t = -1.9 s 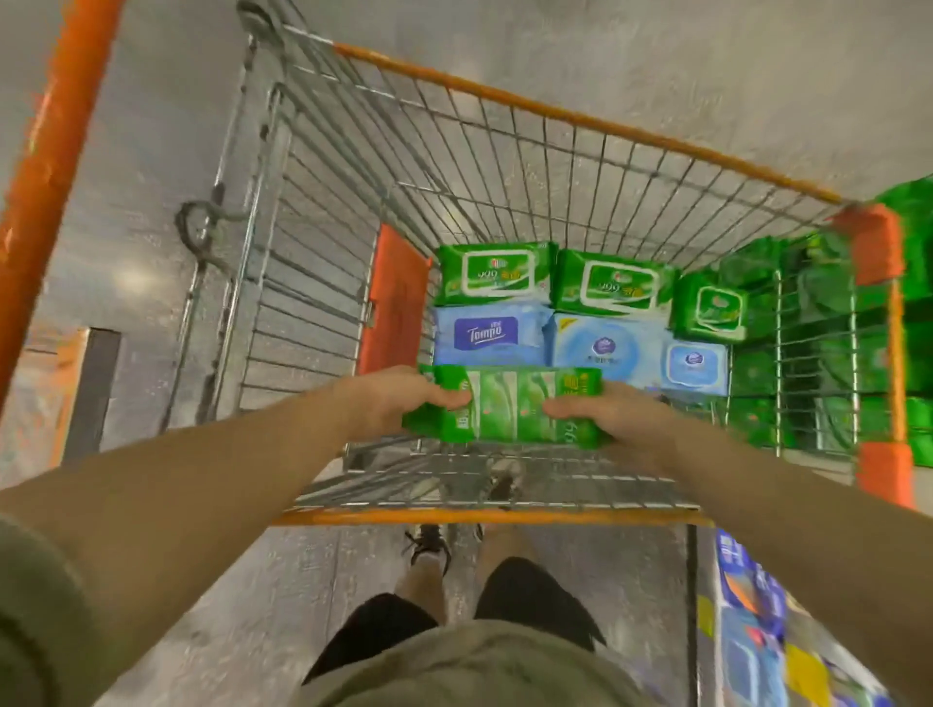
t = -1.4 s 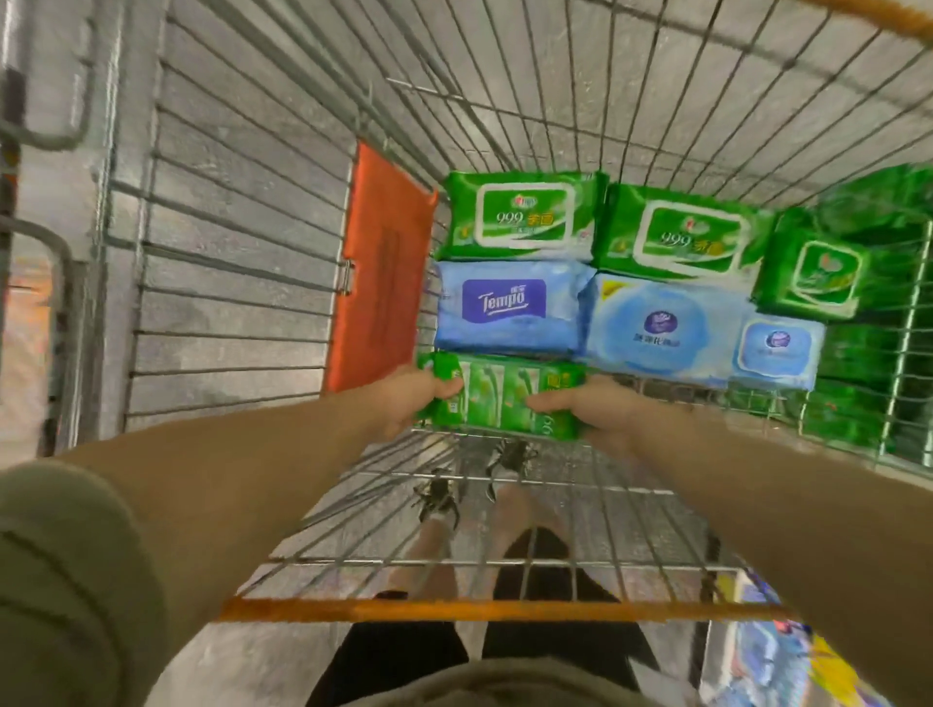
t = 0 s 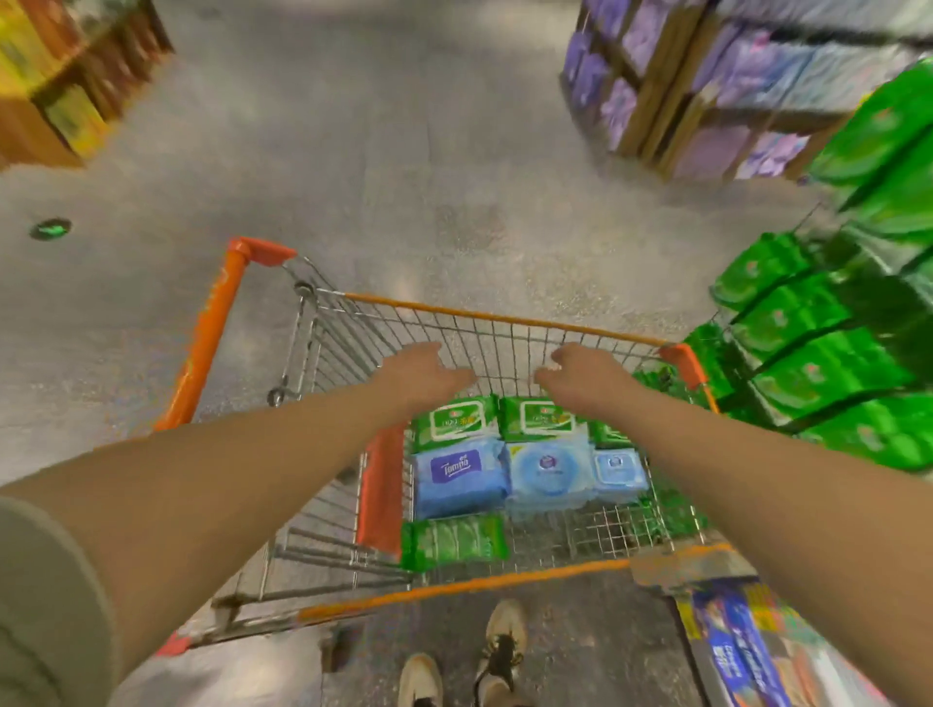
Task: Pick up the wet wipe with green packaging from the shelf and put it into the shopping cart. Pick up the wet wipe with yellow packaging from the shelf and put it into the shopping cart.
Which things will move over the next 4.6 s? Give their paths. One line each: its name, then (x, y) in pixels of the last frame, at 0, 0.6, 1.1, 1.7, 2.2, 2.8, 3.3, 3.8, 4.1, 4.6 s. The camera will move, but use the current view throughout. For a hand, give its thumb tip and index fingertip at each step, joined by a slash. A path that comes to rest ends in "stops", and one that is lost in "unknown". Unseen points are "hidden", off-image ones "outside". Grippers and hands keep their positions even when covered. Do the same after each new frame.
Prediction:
left hand: (477, 375)/(436, 342) outside unknown
right hand: (534, 373)/(556, 364) outside unknown

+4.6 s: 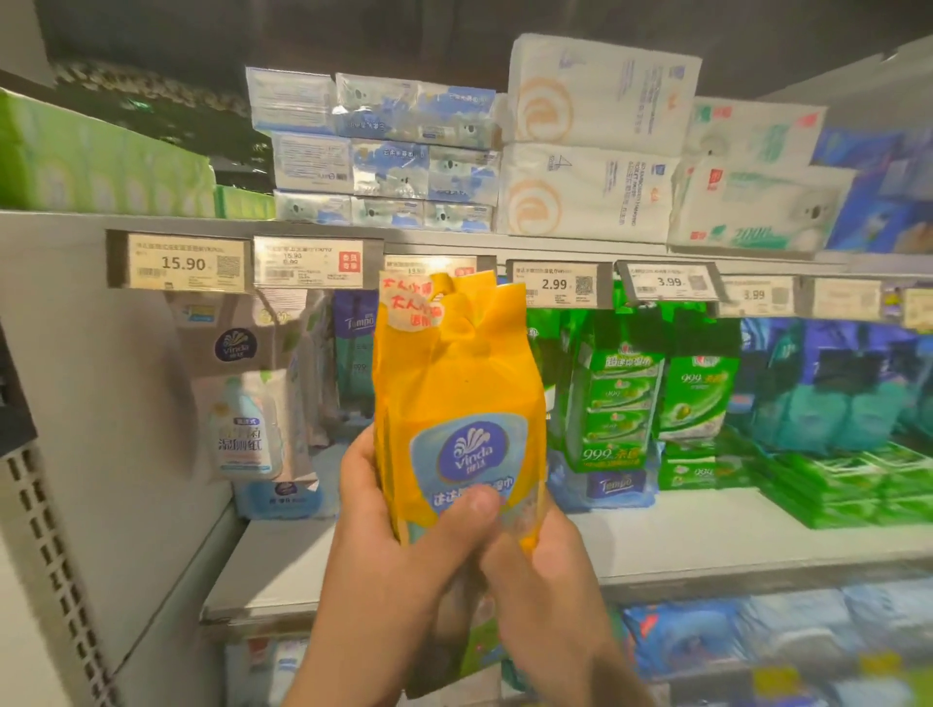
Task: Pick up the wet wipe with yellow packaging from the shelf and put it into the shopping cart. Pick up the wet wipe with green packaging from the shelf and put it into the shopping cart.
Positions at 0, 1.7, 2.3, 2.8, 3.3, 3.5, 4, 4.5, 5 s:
yellow Vinda wet wipe pack: (461, 474) hidden hidden hidden outside outside outside stops

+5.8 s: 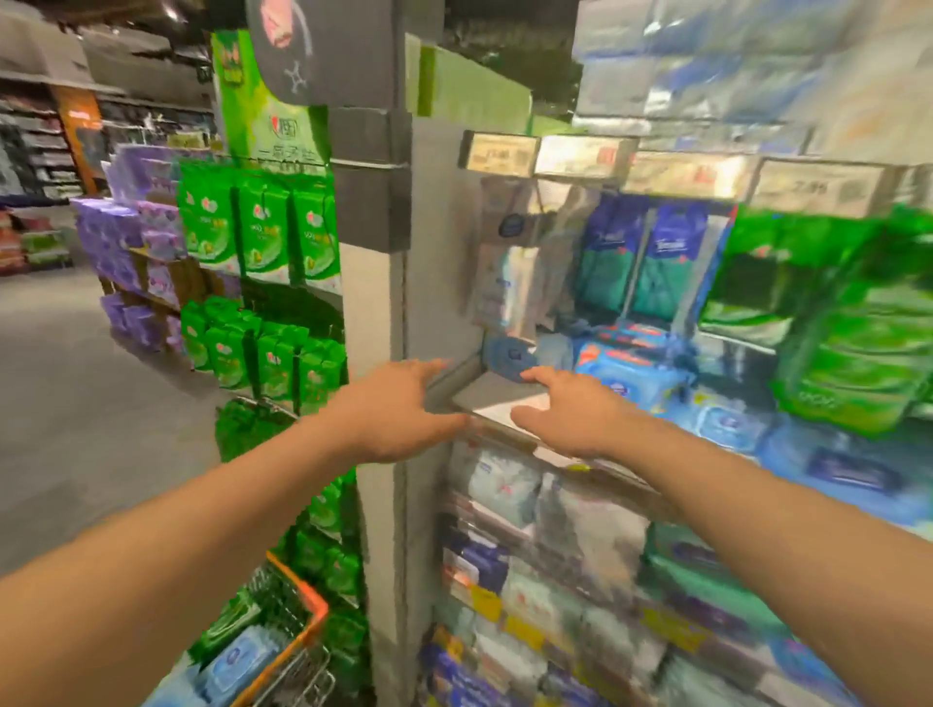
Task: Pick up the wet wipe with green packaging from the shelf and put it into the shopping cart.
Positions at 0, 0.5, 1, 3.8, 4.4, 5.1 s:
green 999 wet wipe pouches: (761, 277) (761, 277) (761, 277) (689, 326) (263, 476) outside
left hand: (491, 422)/(455, 359) (687, 440)/(646, 374) (696, 336)/(662, 304) (713, 351)/(655, 318) (268, 500)/(224, 472) outside
right hand: (517, 409)/(528, 373) (709, 436)/(715, 399) (726, 331)/(763, 298) (786, 332)/(717, 320) (303, 487)/(285, 462) outside

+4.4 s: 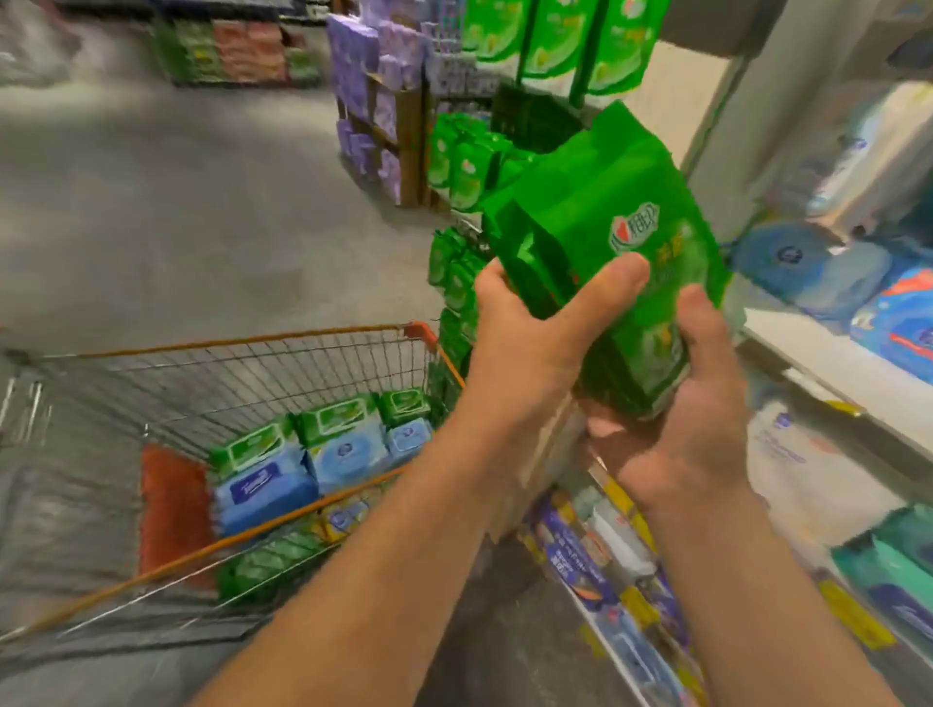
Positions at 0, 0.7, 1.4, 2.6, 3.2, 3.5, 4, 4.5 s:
green 999 wet wipe pouches: (612, 262) (286, 365) (283, 495) (278, 536) stops
left hand: (644, 279)/(553, 253) (240, 357)/(260, 357) (267, 498)/(267, 488) (223, 418)/(190, 428) (194, 285)/(142, 253) (295, 272)/(266, 216) (694, 341)/(645, 241) outside
right hand: (671, 282)/(609, 264) (278, 353)/(310, 354) (285, 482)/(287, 484) (259, 411)/(275, 423) (241, 278)/(283, 252) (346, 277)/(396, 255) (751, 362)/(818, 338) outside

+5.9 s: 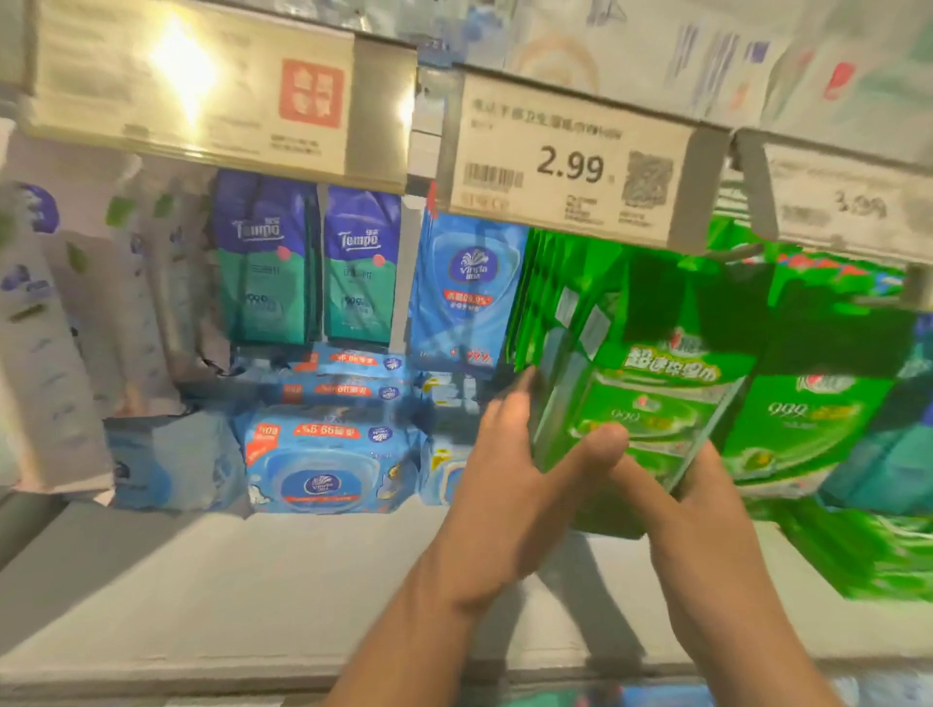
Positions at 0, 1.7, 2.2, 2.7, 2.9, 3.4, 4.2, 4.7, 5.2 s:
right hand: (584, 449)/(606, 409) outside unknown

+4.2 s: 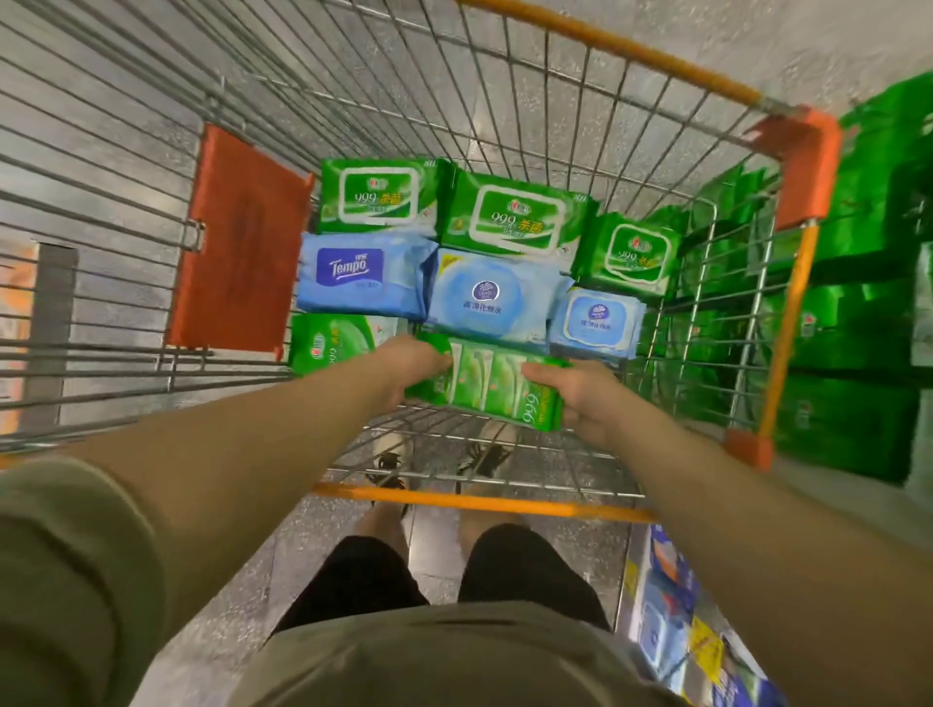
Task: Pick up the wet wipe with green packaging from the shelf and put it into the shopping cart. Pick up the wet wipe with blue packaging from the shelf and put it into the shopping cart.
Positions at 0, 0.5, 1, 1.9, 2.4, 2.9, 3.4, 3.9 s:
left hand: (452, 363)/(434, 359) (477, 279)/(422, 269) (514, 27)/outside unknown
right hand: (509, 373)/(525, 372) (560, 322)/(571, 344) (732, 71)/outside unknown

